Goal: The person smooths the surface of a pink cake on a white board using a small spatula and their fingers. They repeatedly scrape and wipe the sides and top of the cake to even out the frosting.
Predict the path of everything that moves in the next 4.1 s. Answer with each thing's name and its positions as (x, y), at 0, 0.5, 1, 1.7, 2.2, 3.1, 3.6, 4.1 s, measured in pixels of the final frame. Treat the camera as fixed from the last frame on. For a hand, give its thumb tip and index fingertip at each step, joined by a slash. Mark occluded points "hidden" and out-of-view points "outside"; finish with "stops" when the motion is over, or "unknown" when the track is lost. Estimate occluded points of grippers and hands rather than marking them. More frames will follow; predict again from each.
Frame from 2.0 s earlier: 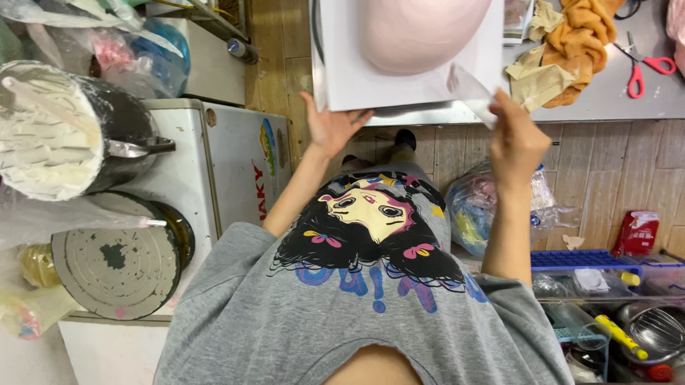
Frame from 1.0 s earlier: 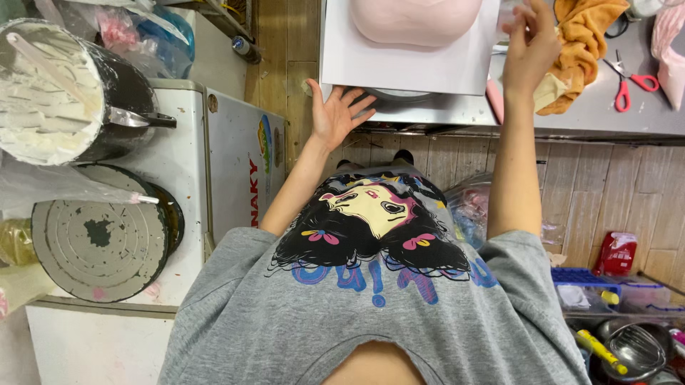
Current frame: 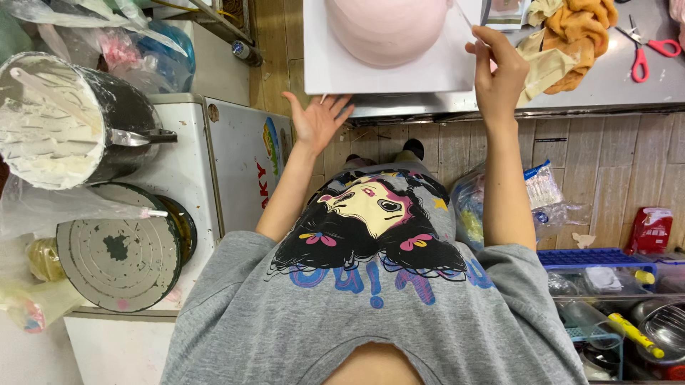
pink cake on white board: (387, 19) (394, 21) (400, 18) (404, 8) (381, 8) (371, 9) (385, 47) (385, 47)
clear plastic scraper sheet: (462, 19) (482, 31) (475, 57) (544, 66) outside outside (605, 30) (543, 147)
dark round cake turntable: hidden hidden hidden (380, 97) (398, 85) (388, 73) (397, 96) (397, 96)
left hand: (280, 94)/(327, 77) (319, 95)/(372, 90) (280, 88)/(328, 70) (296, 93)/(337, 82) (295, 111)/(329, 85) (318, 115)/(346, 87) (419, 142)/(438, 140) outside
right hand: (480, 41)/(476, 29) (496, 59)/(496, 46) (493, 89)/(494, 74) (569, 98)/(587, 80) (557, 13)/(581, 3) (566, 19)/(579, 11) (588, 61)/(587, 61) (547, 155)/(546, 153)

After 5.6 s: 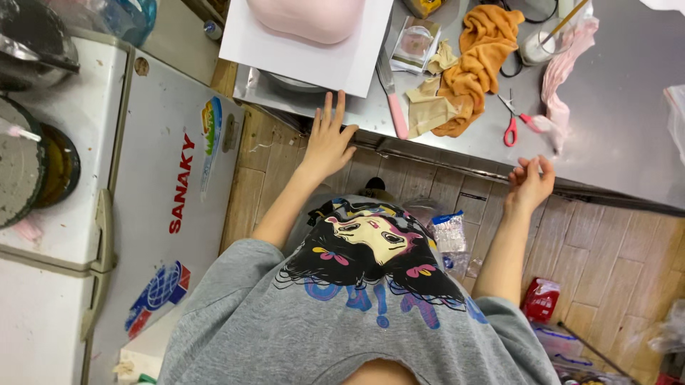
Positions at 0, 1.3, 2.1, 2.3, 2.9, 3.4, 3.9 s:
pink cake on white board: (306, 17) outside outside outside outside outside outside
clear plastic scraper sheet: (541, 139) (526, 50) (543, 79) stops
dark round cake turntable: (294, 84) (338, 49) (350, 56) (356, 60) (355, 64) (297, 104) (297, 104)
left hand: (356, 150)/(356, 127) (334, 88)/(324, 84) (317, 90)/(307, 76) (318, 91)/(307, 80) (317, 97)/(305, 86) (363, 166)/(360, 155) (360, 192)/(357, 198)
right hand: (539, 158)/(541, 157) (486, 72)/(494, 72) (376, 84)/(403, 51) (385, 83)/(412, 47) (370, 122)/(372, 128) (422, 188)/(431, 181) (430, 185)/(431, 192)

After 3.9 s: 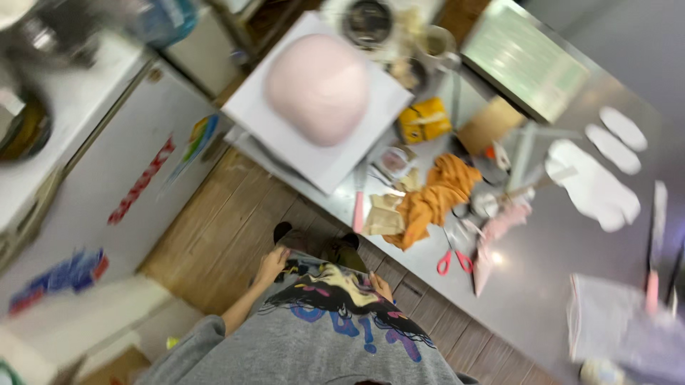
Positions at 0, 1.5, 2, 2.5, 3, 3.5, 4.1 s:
pink cake on white board: (317, 94) (317, 94) (317, 94) (317, 94) (317, 94) (276, 75) (287, 67)
orange cloth: (433, 198) (433, 198) (433, 198) (433, 198) (387, 219) (409, 146) (316, 125)
dark round cake turntable: (286, 140) (286, 140) (286, 140) (286, 140) (274, 130) (250, 111) (267, 102)
left hand: (297, 244)/(292, 248) outside (261, 329)/(269, 301) (301, 322)/(317, 304) (266, 257)/(270, 245) (230, 141)/(228, 113) (234, 107)/(216, 63)
right hand: (359, 262)/(360, 269) outside (259, 378)/(258, 382) (267, 364)/(273, 363) (366, 229)/(376, 249) (402, 150)/(413, 154) (316, 98)/(325, 91)

